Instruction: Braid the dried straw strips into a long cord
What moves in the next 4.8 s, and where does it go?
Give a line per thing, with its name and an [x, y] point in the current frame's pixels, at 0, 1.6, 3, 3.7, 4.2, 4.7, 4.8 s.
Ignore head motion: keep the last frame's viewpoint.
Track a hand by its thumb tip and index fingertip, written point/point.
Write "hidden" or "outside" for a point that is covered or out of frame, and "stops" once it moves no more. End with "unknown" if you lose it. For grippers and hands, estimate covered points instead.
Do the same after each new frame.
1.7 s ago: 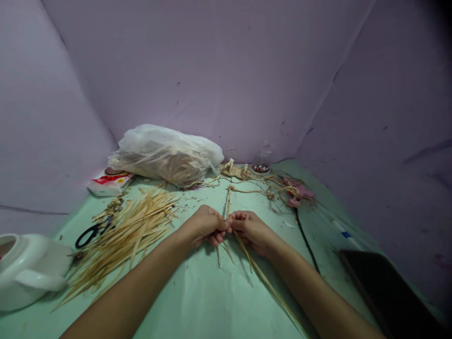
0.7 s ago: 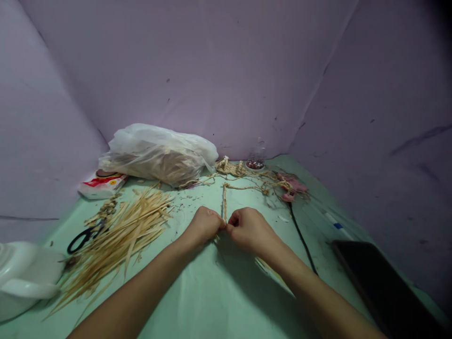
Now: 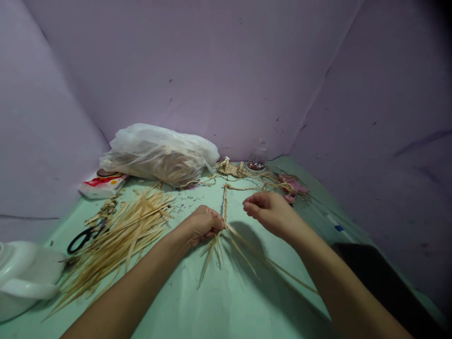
left hand: [224, 228]/[223, 228] [228, 237]/[224, 241] [223, 229]/[224, 235] [224, 232]/[217, 228] [222, 231]/[223, 230] stops
right hand: [241, 210]/[241, 216] [221, 224]/[223, 225] [225, 229]/[223, 229] [230, 238]/[228, 238] unknown

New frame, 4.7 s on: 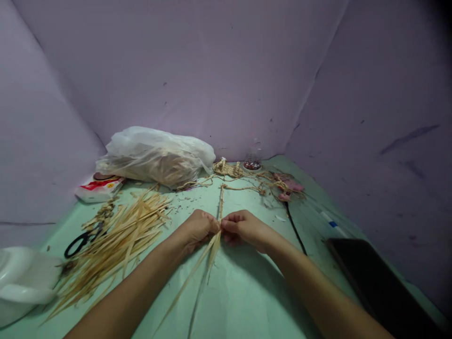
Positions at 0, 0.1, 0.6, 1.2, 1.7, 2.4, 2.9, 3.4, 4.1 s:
left hand: [219, 231]/[218, 232] [219, 231]/[218, 233] [217, 240]/[217, 241] [178, 240]/[174, 244] [225, 227]/[222, 237] [218, 234]/[217, 237] [218, 231]/[216, 235] [217, 233]/[215, 236] [216, 234]/[213, 235]
right hand: [221, 226]/[221, 232] [222, 228]/[223, 232] [221, 229]/[220, 229] [218, 230]/[220, 230] [214, 227]/[219, 229] [221, 230]/[221, 232] [218, 226]/[223, 230] [218, 228]/[221, 231] [219, 239]/[220, 242]

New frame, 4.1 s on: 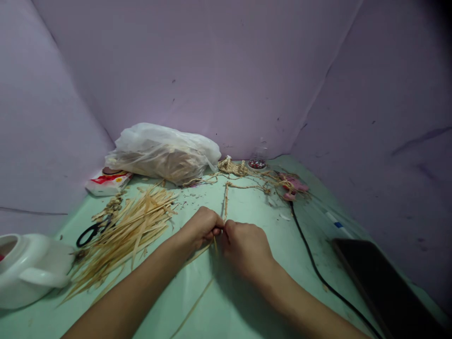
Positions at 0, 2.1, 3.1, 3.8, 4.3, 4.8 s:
right hand: [225, 235]/[225, 238] [224, 229]/[226, 229] [230, 228]/[226, 232] [228, 234]/[229, 243] [229, 240]/[226, 239] [227, 249]/[222, 246]

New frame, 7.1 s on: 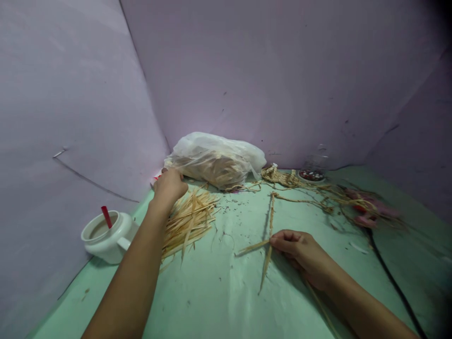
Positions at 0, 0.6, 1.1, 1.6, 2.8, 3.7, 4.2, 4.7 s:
braided straw cord: [270, 227] [271, 226] [271, 225] [272, 224] [272, 223] [277, 221] [275, 222] [277, 212]
single dried straw strip: hidden hidden hidden hidden [208, 152] [273, 300] [311, 300] [270, 187]
left hand: [184, 184]/[182, 180] [212, 204]/[211, 205] [177, 152]/[180, 149] unknown

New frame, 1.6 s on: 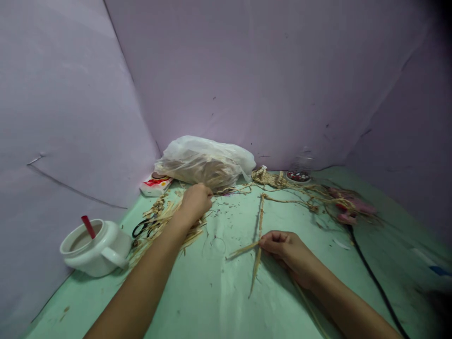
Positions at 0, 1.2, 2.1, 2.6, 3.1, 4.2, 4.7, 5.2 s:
braided straw cord: [261, 226] [260, 225] [266, 223] [264, 224] [266, 213] [266, 225] [266, 216] [265, 223]
single dried straw strip: hidden [195, 157] [263, 303] [299, 300] [255, 191] [301, 302] [315, 316] [311, 311]

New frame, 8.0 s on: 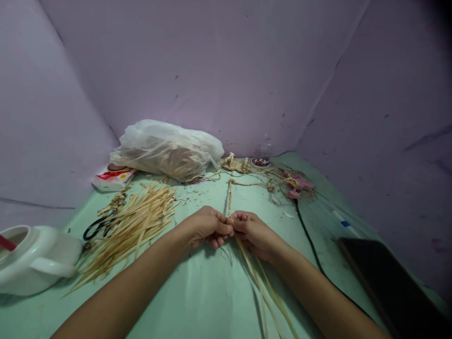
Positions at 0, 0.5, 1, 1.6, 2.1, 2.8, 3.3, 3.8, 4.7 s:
left hand: [234, 228]/[232, 233] [223, 224]/[224, 213] [228, 228]/[227, 231] [228, 231]/[223, 228] [231, 230]/[229, 230] [230, 228]/[228, 230] [228, 228]/[229, 232] [223, 228]/[222, 235] [155, 192]/[154, 195]
right hand: [228, 224]/[232, 225] [226, 224]/[233, 230] [228, 223]/[233, 229] [238, 231]/[234, 236] [226, 266]/[219, 259] [226, 232]/[228, 234] [228, 223]/[233, 229] [227, 224]/[231, 228] [222, 224]/[226, 230]

